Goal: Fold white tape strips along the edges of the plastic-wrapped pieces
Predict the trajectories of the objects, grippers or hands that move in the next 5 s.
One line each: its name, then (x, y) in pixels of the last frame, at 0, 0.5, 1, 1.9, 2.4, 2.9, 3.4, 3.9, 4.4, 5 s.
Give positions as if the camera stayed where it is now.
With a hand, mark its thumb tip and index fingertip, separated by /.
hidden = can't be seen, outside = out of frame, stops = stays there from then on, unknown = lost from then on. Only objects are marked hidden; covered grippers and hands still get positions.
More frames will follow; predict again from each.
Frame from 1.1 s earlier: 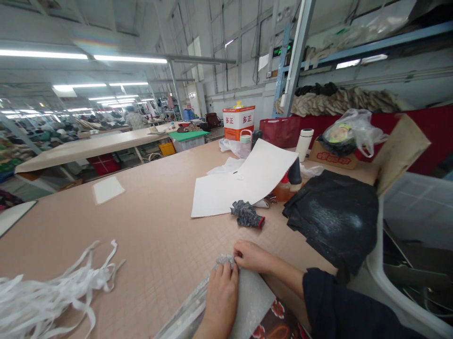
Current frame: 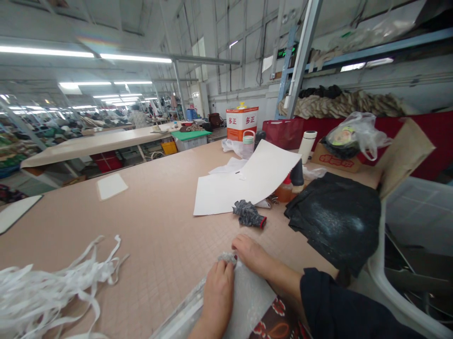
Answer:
patterned fabric piece with translucent backing: (243, 307) (233, 318) outside outside outside outside outside outside outside outside
white tape strip: (198, 303) (192, 309) (182, 316) hidden hidden hidden hidden hidden hidden hidden
left hand: (228, 274)/(234, 267) (215, 295)/(222, 287) outside outside outside outside outside outside outside outside
right hand: (238, 251)/(233, 252) (239, 279)/(234, 279) (236, 279)/(233, 286) outside outside outside outside outside outside outside

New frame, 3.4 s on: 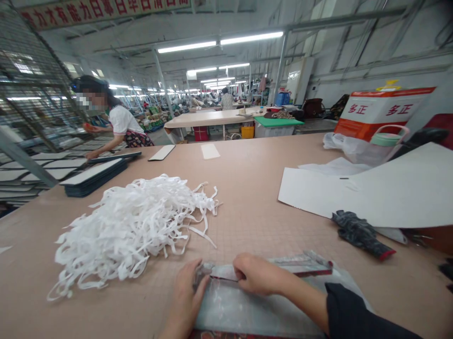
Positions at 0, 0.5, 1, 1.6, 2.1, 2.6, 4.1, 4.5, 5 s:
patterned fabric piece with translucent backing: (263, 308) (257, 309) (260, 307) (262, 309) (265, 297) (269, 333) hidden hidden hidden
patterned fabric piece with translucent backing: hidden hidden hidden hidden hidden (265, 295) (260, 298) (275, 297) (275, 297)
left hand: (204, 277)/(201, 263) (204, 274)/(205, 270) (202, 281)/(212, 272) (203, 278)/(214, 274) (227, 289)/(228, 296) outside (218, 274)/(220, 274) (210, 259)/(216, 254) (178, 221)/(181, 211)
right hand: (244, 280)/(238, 279) (214, 266)/(207, 270) (211, 265)/(207, 267) (224, 265)/(220, 268) (289, 295)/(282, 295) (297, 275)/(290, 275) (254, 279)/(252, 277) (269, 246)/(267, 248) (211, 232)/(208, 235)

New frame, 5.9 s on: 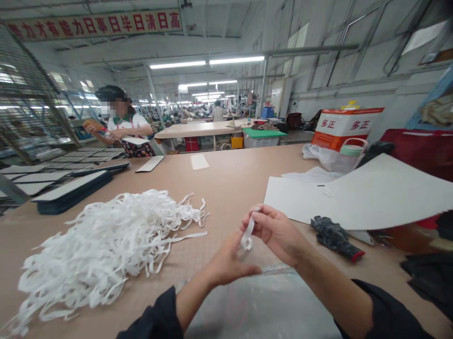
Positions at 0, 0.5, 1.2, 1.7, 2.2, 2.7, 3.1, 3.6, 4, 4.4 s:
white tape strip: (248, 235) (256, 215) (239, 243) (229, 252) (237, 276) (247, 284) (246, 285) (249, 283) stops
left hand: (255, 269)/(248, 232) (209, 227)/(212, 232) (246, 251)/(244, 251) (183, 249)/(178, 252) (186, 280)/(182, 285) (192, 292)/(192, 297) (189, 295)/(190, 299) (191, 297)/(198, 297) (193, 304)/(213, 288) (233, 299)/(245, 286)
right hand: (254, 215)/(253, 215) (324, 205)/(325, 200) (241, 244)/(236, 232) (272, 254)/(272, 260) (285, 268)/(295, 281) (296, 274)/(293, 273) (295, 276)/(292, 277) (297, 277)/(294, 278) stops

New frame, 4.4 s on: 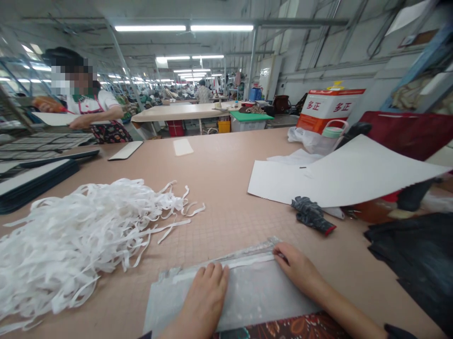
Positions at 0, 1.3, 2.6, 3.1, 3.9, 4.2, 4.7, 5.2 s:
patterned fabric piece with translucent backing: (241, 295) (241, 295) (261, 283) (291, 282) (298, 287) (297, 285) (294, 285) (286, 285)
white tape strip: (232, 264) (244, 258) (247, 258) (245, 255) (249, 258) (249, 258) (247, 257) (239, 259)
left hand: (215, 285)/(228, 270) (230, 277)/(246, 262) (216, 268)/(224, 269) (285, 249)/(284, 241) (281, 252)/(288, 246) (283, 253)/(289, 246) (282, 252)/(288, 247) (274, 257)/(279, 255)
right hand: (278, 256)/(275, 259) (296, 250)/(287, 244) (303, 257)/(298, 259) (296, 247)/(293, 236) (291, 242)/(292, 245) (292, 242)/(291, 244) (291, 238)/(287, 237) (292, 253)/(281, 252)

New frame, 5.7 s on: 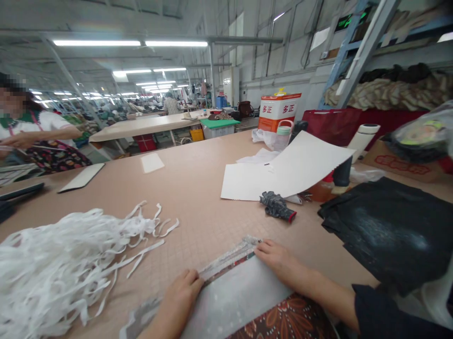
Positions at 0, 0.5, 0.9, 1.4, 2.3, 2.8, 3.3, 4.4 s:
patterned fabric piece with translucent backing: (230, 299) (216, 314) (211, 319) (206, 325) (207, 324) (209, 322) (204, 330) (204, 329)
left hand: (200, 287)/(205, 288) (200, 294)/(205, 286) (164, 318)/(170, 310) (158, 317)/(160, 317) outside/(149, 329) outside/(147, 332) outside/(147, 328) (138, 336)/(147, 334)
right hand: (264, 257)/(256, 258) (223, 286)/(217, 284) (237, 272)/(233, 279) (231, 284)/(221, 285) (163, 316)/(159, 324) (156, 324)/(154, 327) (193, 298)/(191, 301) (150, 307)/(147, 316)

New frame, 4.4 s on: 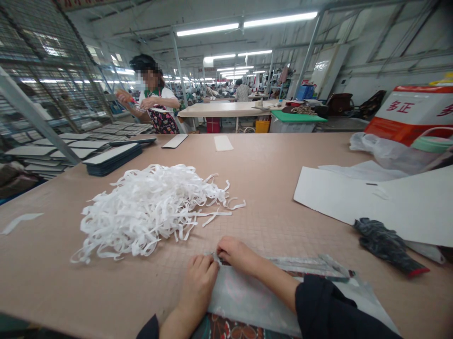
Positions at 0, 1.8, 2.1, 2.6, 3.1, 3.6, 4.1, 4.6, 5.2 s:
patterned fabric piece with translucent backing: (269, 301) (279, 338) hidden hidden hidden hidden hidden hidden hidden
patterned fabric piece with translucent backing: hidden (281, 296) (281, 296) (289, 304) (297, 302) (289, 294) (291, 297) stops
white tape strip: hidden hidden hidden hidden (212, 218) (212, 218) (234, 213) (248, 262) (273, 276)
left hand: (215, 267)/(218, 270) (265, 335)/outside (267, 278)/(272, 270) (275, 279)/(277, 279) (241, 270)/(239, 275) (245, 280)/(250, 272) (223, 237)/(233, 223) (267, 270)/(269, 282) (221, 262)/(220, 266)
right hand: (222, 253)/(218, 258) (302, 278)/(294, 276) (297, 274)/(292, 275) (297, 283)/(290, 283) (323, 279)/(310, 270) (237, 249)/(227, 246) (249, 220)/(245, 223) (289, 266)/(280, 267) (335, 281)/(328, 286)

